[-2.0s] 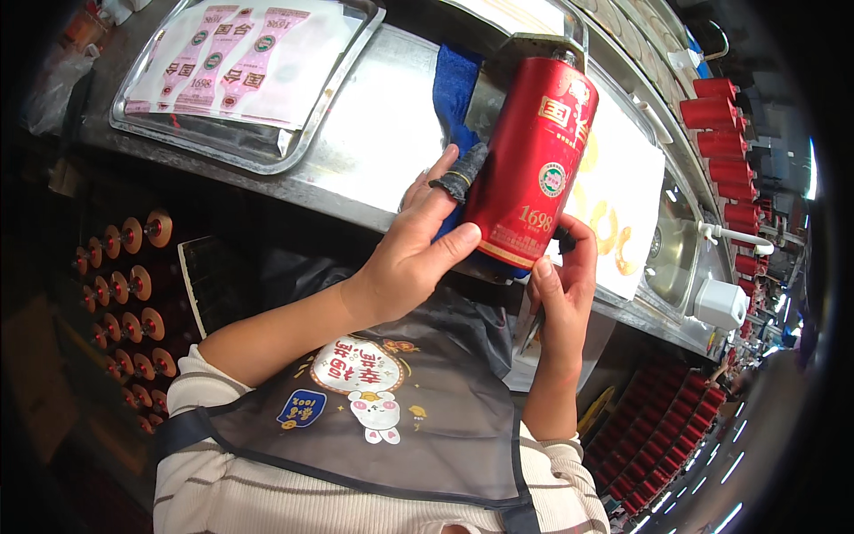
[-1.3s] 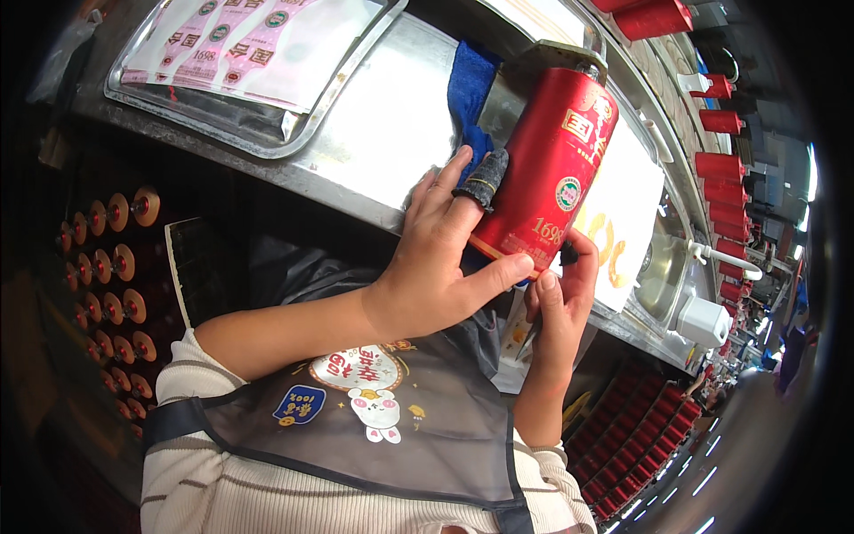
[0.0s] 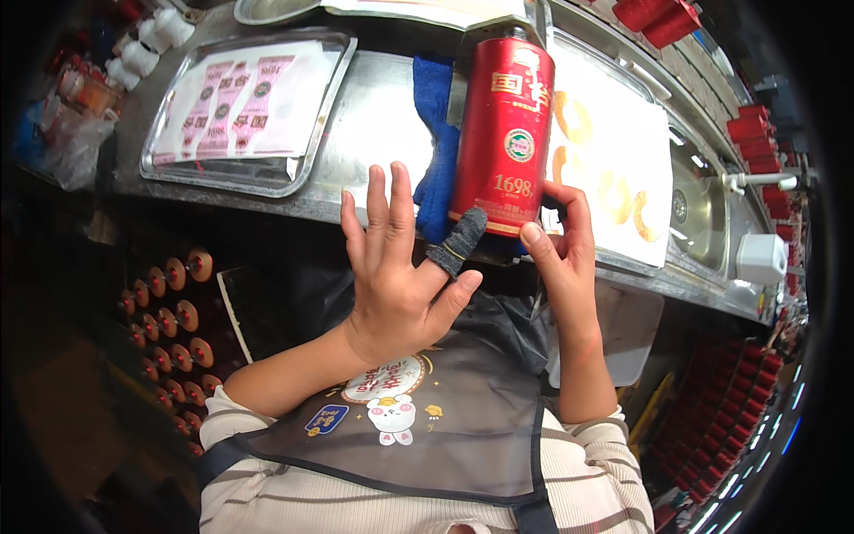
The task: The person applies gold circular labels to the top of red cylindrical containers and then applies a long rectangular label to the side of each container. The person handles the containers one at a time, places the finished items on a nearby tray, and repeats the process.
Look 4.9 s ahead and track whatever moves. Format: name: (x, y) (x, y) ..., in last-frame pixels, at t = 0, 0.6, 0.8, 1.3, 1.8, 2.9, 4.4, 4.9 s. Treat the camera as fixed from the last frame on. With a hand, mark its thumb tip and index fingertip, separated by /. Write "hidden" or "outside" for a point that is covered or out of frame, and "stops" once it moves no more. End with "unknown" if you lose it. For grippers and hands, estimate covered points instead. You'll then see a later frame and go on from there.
red bottle with gold lettering: (504, 133) (506, 120) (496, 130) (496, 133) (500, 128) (518, 117) (511, 135) (503, 129)
small dark scraper card: hidden (537, 293) (546, 295) (570, 298) (561, 296) hidden (565, 312) (564, 316)
left hand: (474, 276)/(444, 249) (515, 244)/(523, 213) (497, 242)/(506, 161) (439, 264)/(461, 223) (500, 249)/(516, 231) (508, 275)/(495, 249) (484, 245)/(488, 187) (436, 243)/(452, 214)
right hand: (522, 223)/(540, 183) (537, 233)/(530, 209) (526, 247)/(531, 233) (539, 239)/(548, 243) (532, 235)/(538, 236) (557, 239)/(563, 241) (541, 243)/(547, 245) (525, 236)/(525, 238)

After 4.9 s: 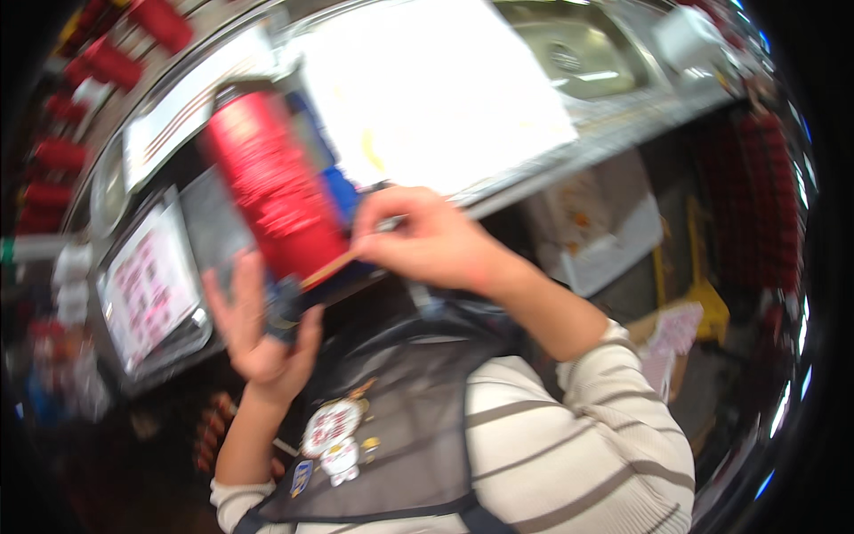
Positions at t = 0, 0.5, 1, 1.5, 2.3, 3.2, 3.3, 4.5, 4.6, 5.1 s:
red bottle with gold lettering: (274, 184) (282, 170) (272, 193) (275, 186) (276, 192) (276, 190) (275, 189) (272, 183) (268, 187) (277, 165)
thin gold strip label: (327, 270) (334, 270) (342, 271) (344, 268) (347, 270) (340, 277) (343, 275) hidden hidden hidden
small dark scraper card: (447, 297) (448, 302) (448, 308) (440, 284) (432, 302) hidden hidden (383, 331) (383, 328) (417, 280)
left hand: (308, 307)/(292, 283) (331, 280)/(326, 261) (327, 314)/(293, 283) (343, 286)/(345, 260) (318, 311)/(303, 281) (325, 315)/(287, 283) (326, 316)/(289, 284) (322, 299)/(312, 276) (330, 304)/(320, 283) (354, 275)/(340, 269)
right hand: (362, 250)/(366, 250) (357, 248)/(362, 247) (379, 253)/(387, 252) (377, 238)/(387, 240) (369, 252)/(379, 256) (317, 292)/(345, 212) (309, 293)/(341, 207) (339, 260)/(344, 211) (342, 260)/(343, 213) (396, 227)/(379, 196)

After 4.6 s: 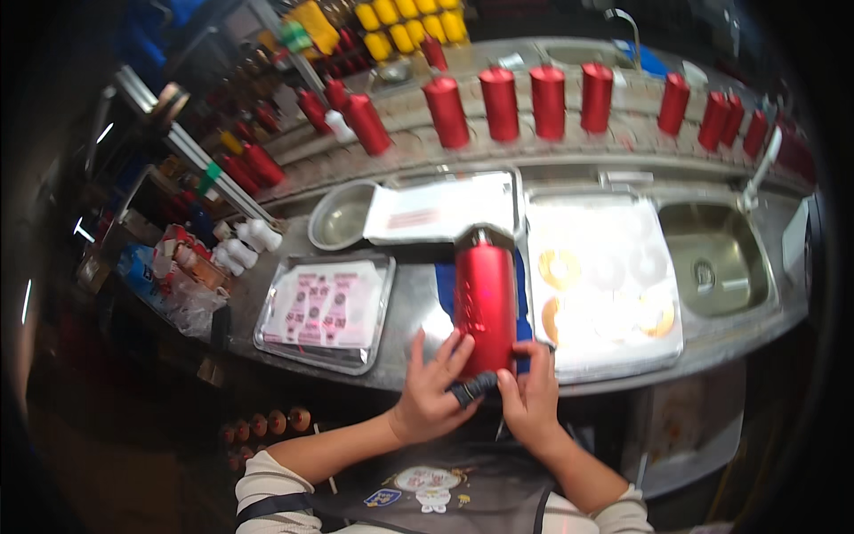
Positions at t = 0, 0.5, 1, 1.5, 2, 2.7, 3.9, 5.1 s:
red bottle with gold lettering: (486, 304) (496, 294) (491, 287) (499, 305) (484, 305) (468, 302) (445, 301) (452, 315)
thin gold strip label: hidden hidden hidden (507, 368) (493, 365) (481, 360) (446, 359) (462, 382)
small dark scraper card: (502, 427) (536, 411) hidden hidden hidden hidden hidden hidden
left hand: (475, 396)/(481, 379) (505, 386)/(499, 377) (519, 366)/(507, 361) (502, 373)/(464, 326) (482, 373)/(460, 328) (457, 384)/(448, 354) (385, 294)/(394, 292) (438, 210)/(440, 223)
right hand: (504, 372)/(519, 345) (544, 370)/(543, 345) (520, 397)/(516, 380) (528, 398)/(529, 380) (515, 394)/(516, 378) (471, 397)/(462, 384) (482, 377)/(493, 359) (447, 380)/(476, 321)

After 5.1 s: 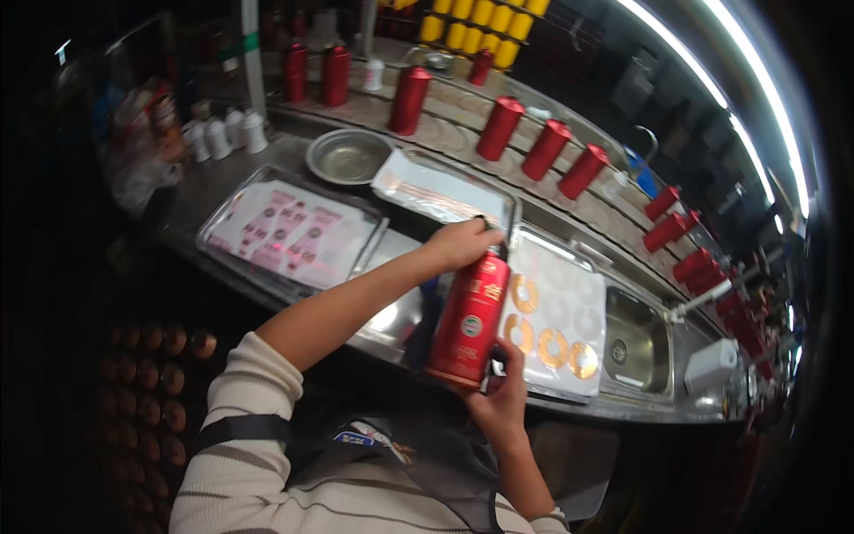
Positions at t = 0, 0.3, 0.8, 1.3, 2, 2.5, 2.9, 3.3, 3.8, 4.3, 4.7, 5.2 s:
red bottle with gold lettering: (470, 320) (387, 317) (111, 515) (165, 499) hidden hidden hidden hidden hidden hidden hidden hidden
thin gold strip label: (452, 379) (425, 443) hidden hidden hidden hidden hidden hidden hidden hidden hidden hidden
plain red bottle: hidden hidden hidden hidden (432, 29) (458, 62) (483, 59) (503, 147) (506, 186) (505, 200) (496, 196) (498, 196)
gold ring label: (524, 294) (524, 294) (524, 294) (524, 294) (524, 294) (524, 294) (524, 294) (524, 294) (524, 294) (524, 294) (524, 294) (556, 200)
small dark scraper card: hidden hidden hidden hidden (484, 420) (598, 338) (575, 322) hidden hidden hidden hidden (577, 232)
left hand: (491, 227)/(475, 233) (365, 176)/(345, 165) unknown
right hand: (450, 375)/(492, 333) (441, 388)/(480, 298) (359, 338)/(348, 307) (366, 359)/(356, 325) (393, 365)/(383, 328) (573, 289)/(570, 270) (552, 280)/(547, 264) (492, 289)/(501, 229) (462, 257)/(486, 187) (497, 259)/(475, 192) (555, 248)/(560, 243) (559, 207)/(562, 200)

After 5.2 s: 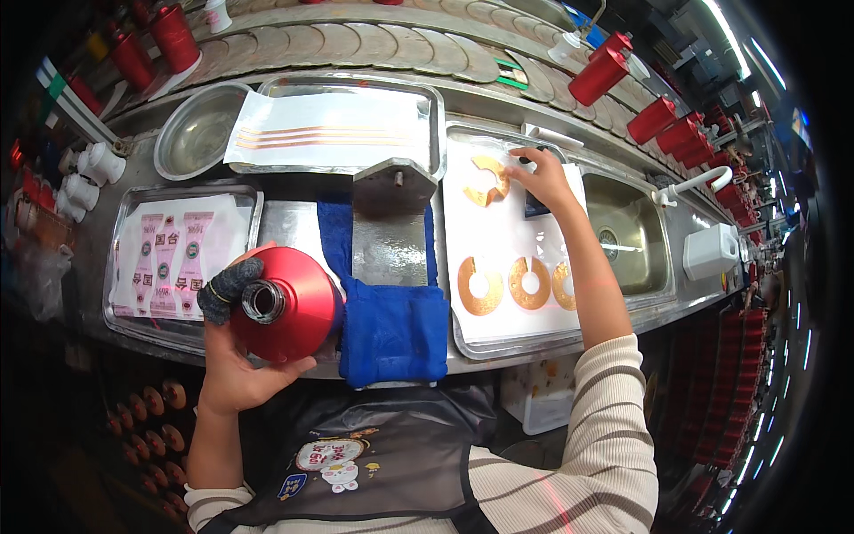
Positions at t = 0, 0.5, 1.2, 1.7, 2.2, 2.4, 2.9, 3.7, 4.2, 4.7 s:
plain red bottle: (291, 304) (280, 300) (272, 270) (262, 286) (262, 286) (262, 286) (269, 288) (259, 289) stops
gold ring label: (487, 180) (479, 187) (407, 263) (153, 511) (124, 374) (120, 345) (90, 328) (90, 323) (129, 319) (151, 320)
small dark scraper card: (535, 203) (529, 202) (523, 295) (406, 471) (386, 346) (383, 353) (361, 359) (350, 371) stops
left hand: (311, 369)/(250, 265) (316, 371)/(259, 261) (319, 323)/(245, 222) (276, 407)/(305, 371) (261, 313)/(218, 268) (245, 292)/(236, 228) (284, 325)/(258, 243) (262, 315)/(246, 242) (270, 328)/(239, 245) (270, 327)/(240, 246)
right hand: (507, 171)/(514, 156) (496, 181)/(504, 174) (491, 219)/(486, 211) (376, 419)/(375, 352) (344, 248)/(354, 168) (348, 257)/(362, 179) (330, 286)/(352, 178) (309, 296)/(332, 196) (315, 292)/(317, 203) (307, 293)/(309, 202)

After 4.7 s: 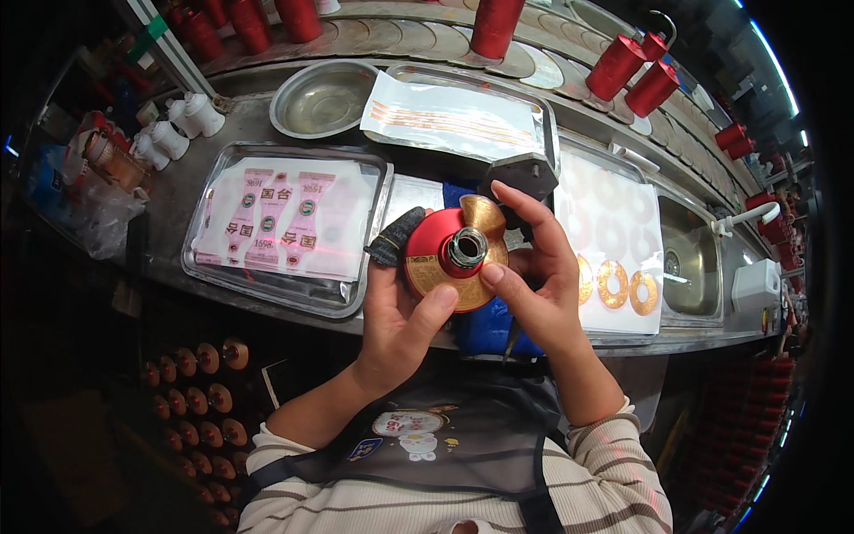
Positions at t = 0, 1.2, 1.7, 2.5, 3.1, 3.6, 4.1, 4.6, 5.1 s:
gold ring label: (458, 260) (462, 258) (460, 259) (464, 258) (444, 247) (436, 251) (443, 257) (450, 248) (449, 248)
small dark scraper card: (512, 334) (512, 329) (508, 335) (511, 324) (513, 316) (517, 309) (512, 321) (498, 330) (502, 329)
left hand: (448, 293)/(421, 216) (433, 270)/(423, 215) (435, 270)/(423, 214) (432, 315)/(418, 257) (479, 317)/(458, 295) (455, 311)/(419, 205) (450, 320)/(424, 212) (440, 273)/(431, 203) (472, 309)/(418, 212)
right hand: (487, 267)/(496, 189) (492, 253)/(496, 185) (479, 276)/(495, 190) (477, 271)/(493, 186) (471, 232)/(462, 178) (473, 242)/(468, 160) (480, 252)/(487, 164) (466, 266)/(492, 175) (474, 256)/(492, 176)

